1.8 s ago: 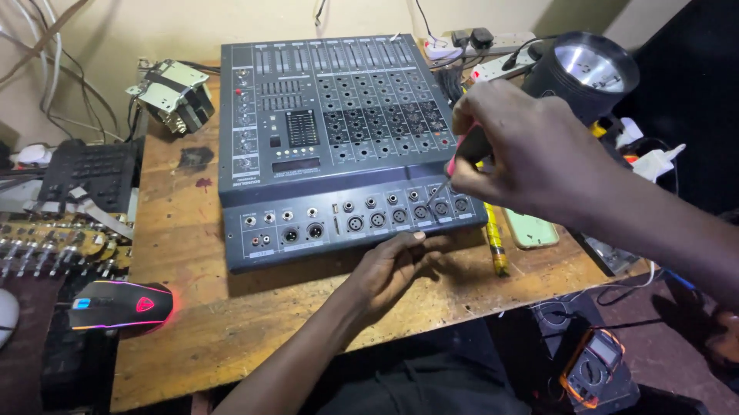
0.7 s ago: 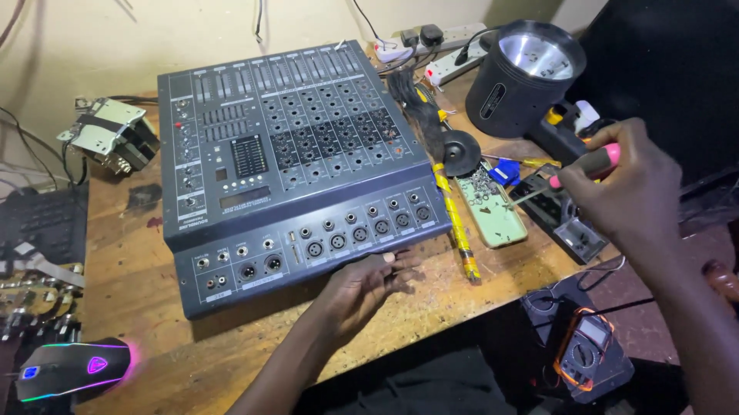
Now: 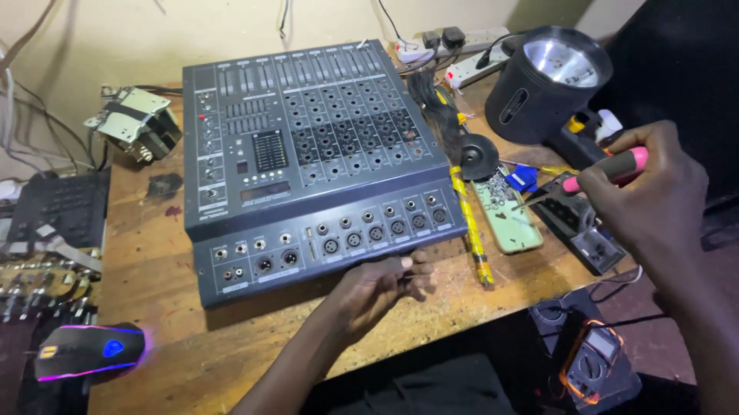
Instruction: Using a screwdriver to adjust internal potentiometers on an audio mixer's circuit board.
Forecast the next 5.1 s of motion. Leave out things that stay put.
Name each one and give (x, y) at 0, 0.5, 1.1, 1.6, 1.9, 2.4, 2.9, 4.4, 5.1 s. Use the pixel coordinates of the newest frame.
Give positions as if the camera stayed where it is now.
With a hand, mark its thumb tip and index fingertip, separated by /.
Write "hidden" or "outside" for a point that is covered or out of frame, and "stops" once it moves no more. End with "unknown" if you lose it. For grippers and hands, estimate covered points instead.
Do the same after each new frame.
pink and black screwdriver: (589, 178) (599, 181) (588, 186) (607, 194) (529, 213) (496, 209) (483, 225) (427, 181) (402, 183)
left hand: (408, 270)/(425, 268) (404, 271)/(421, 266) (404, 272)/(418, 265) (405, 278)/(422, 269) (408, 272)/(427, 263) (408, 263)/(415, 268) (405, 267)/(416, 263) (396, 250)/(405, 246) (388, 248)/(414, 254)
right hand: (588, 175)/(614, 155) (600, 177)/(628, 159) (580, 183)/(610, 163) (607, 183)/(647, 157) (535, 195)/(561, 177) (503, 199)/(526, 179) (493, 242)/(507, 195) (434, 188)/(448, 146) (418, 201)/(398, 159)

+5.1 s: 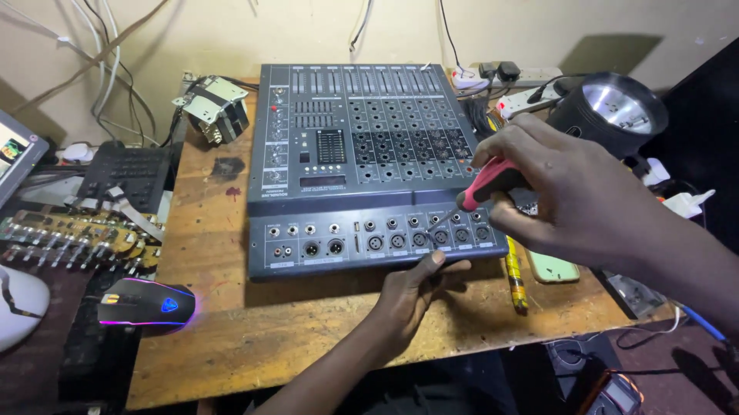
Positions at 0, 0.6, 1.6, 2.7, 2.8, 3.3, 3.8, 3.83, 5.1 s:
pink and black screwdriver: (479, 189) (473, 193) (461, 185) (454, 181) (452, 188) (467, 204) (459, 199) (461, 193) (452, 195)
left hand: (442, 252)/(464, 264) (437, 252)/(453, 257) (431, 250)/(441, 259) (433, 251)/(450, 264) (436, 254)/(449, 250) (437, 253)/(439, 258) stops
right hand: (493, 207)/(479, 167) (482, 220)/(467, 167) (448, 187)/(464, 152) (437, 176)/(465, 147) (440, 212)/(436, 158) (479, 227)/(456, 183) (453, 221)/(458, 173) (446, 213)/(458, 168) (455, 225)/(431, 170)

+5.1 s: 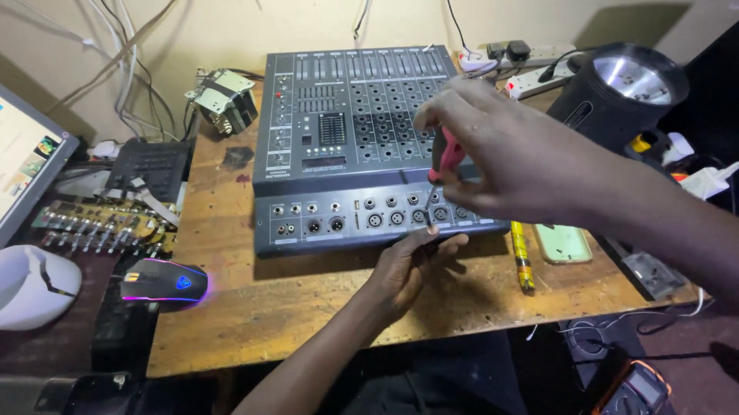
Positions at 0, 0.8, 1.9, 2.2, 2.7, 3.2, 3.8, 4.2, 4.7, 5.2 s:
pink and black screwdriver: (441, 165) (460, 165) (466, 172) (470, 166) (444, 169) (450, 173) (653, 109) (653, 200) (661, 195) (571, 226)
left hand: (435, 226)/(440, 230) (436, 232)/(439, 236) (436, 231)/(440, 229) (437, 232)/(437, 233) (434, 232)/(437, 232) (435, 232)/(436, 235) (441, 232)/(453, 232) (449, 247)/(450, 243) (452, 251)/(460, 250) (452, 252)/(462, 247)
right hand: (445, 196)/(420, 141) (445, 181)/(464, 130) (463, 194)/(451, 129) (459, 166)/(481, 132) (452, 191)/(443, 150) (449, 196)/(447, 153) (646, 89)/(693, 76) (636, 185)/(679, 176) (667, 176)/(701, 175) (583, 204)/(604, 201)

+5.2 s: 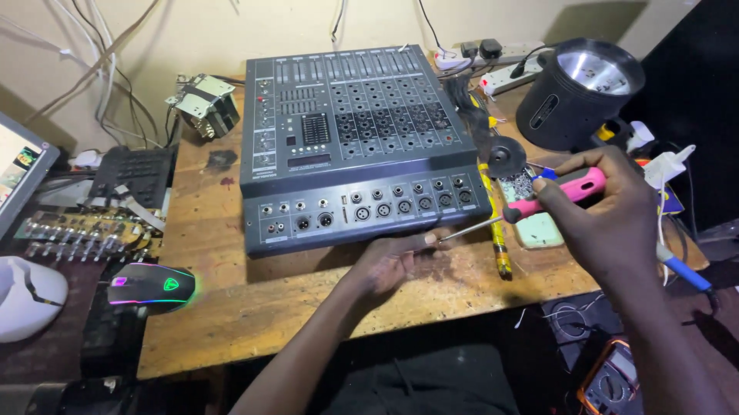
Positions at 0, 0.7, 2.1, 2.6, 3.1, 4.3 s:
pink and black screwdriver: (533, 204) (526, 201) (491, 151) (444, 149) (427, 152) (405, 176)
left hand: (430, 238)/(440, 233) (430, 244)/(435, 241) (417, 223)/(425, 238) (406, 224)/(415, 226) (390, 213)/(416, 215) (396, 222)/(400, 225)
right hand: (543, 184)/(561, 180) (530, 183)/(550, 178) (487, 133)/(521, 115) (435, 140)/(462, 114) (419, 152)/(437, 121) (422, 209)/(388, 152)

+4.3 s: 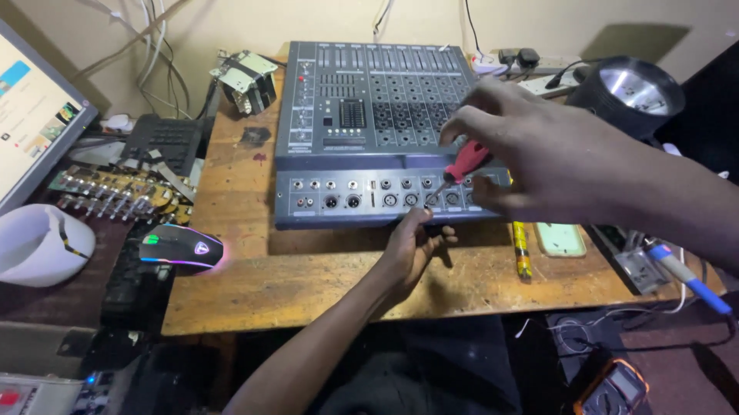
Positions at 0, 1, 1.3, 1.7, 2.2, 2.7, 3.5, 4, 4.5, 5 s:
pink and black screwdriver: (460, 166) (462, 161) (455, 168) (457, 167) (454, 171) (451, 171) (461, 168) (455, 160) (463, 155) (444, 160)
right hand: (472, 199)/(444, 141) (443, 173)/(463, 134) (458, 194)/(447, 149) (472, 193)/(454, 147) (460, 195)/(450, 150) (451, 197)/(440, 154) (449, 171)/(474, 138) (449, 163)/(457, 128) (458, 153)/(483, 124) (447, 184)/(445, 140)

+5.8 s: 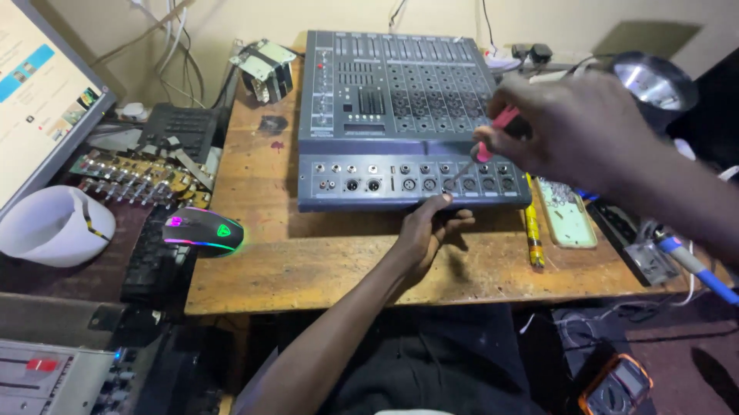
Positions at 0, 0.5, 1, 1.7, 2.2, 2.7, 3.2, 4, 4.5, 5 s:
pink and black screwdriver: (490, 138) (477, 141) (484, 146) (488, 141) (483, 135) (477, 149) (484, 141) (487, 139) (482, 144) (498, 139)
right hand: (490, 135)/(500, 124) (467, 163)/(469, 114) (507, 169)/(482, 131) (504, 163)/(489, 116) (471, 154)/(487, 119) (484, 170)/(468, 131) (463, 118)/(491, 91) (474, 124)/(495, 105) (508, 152)/(464, 118) (506, 157)/(491, 109)

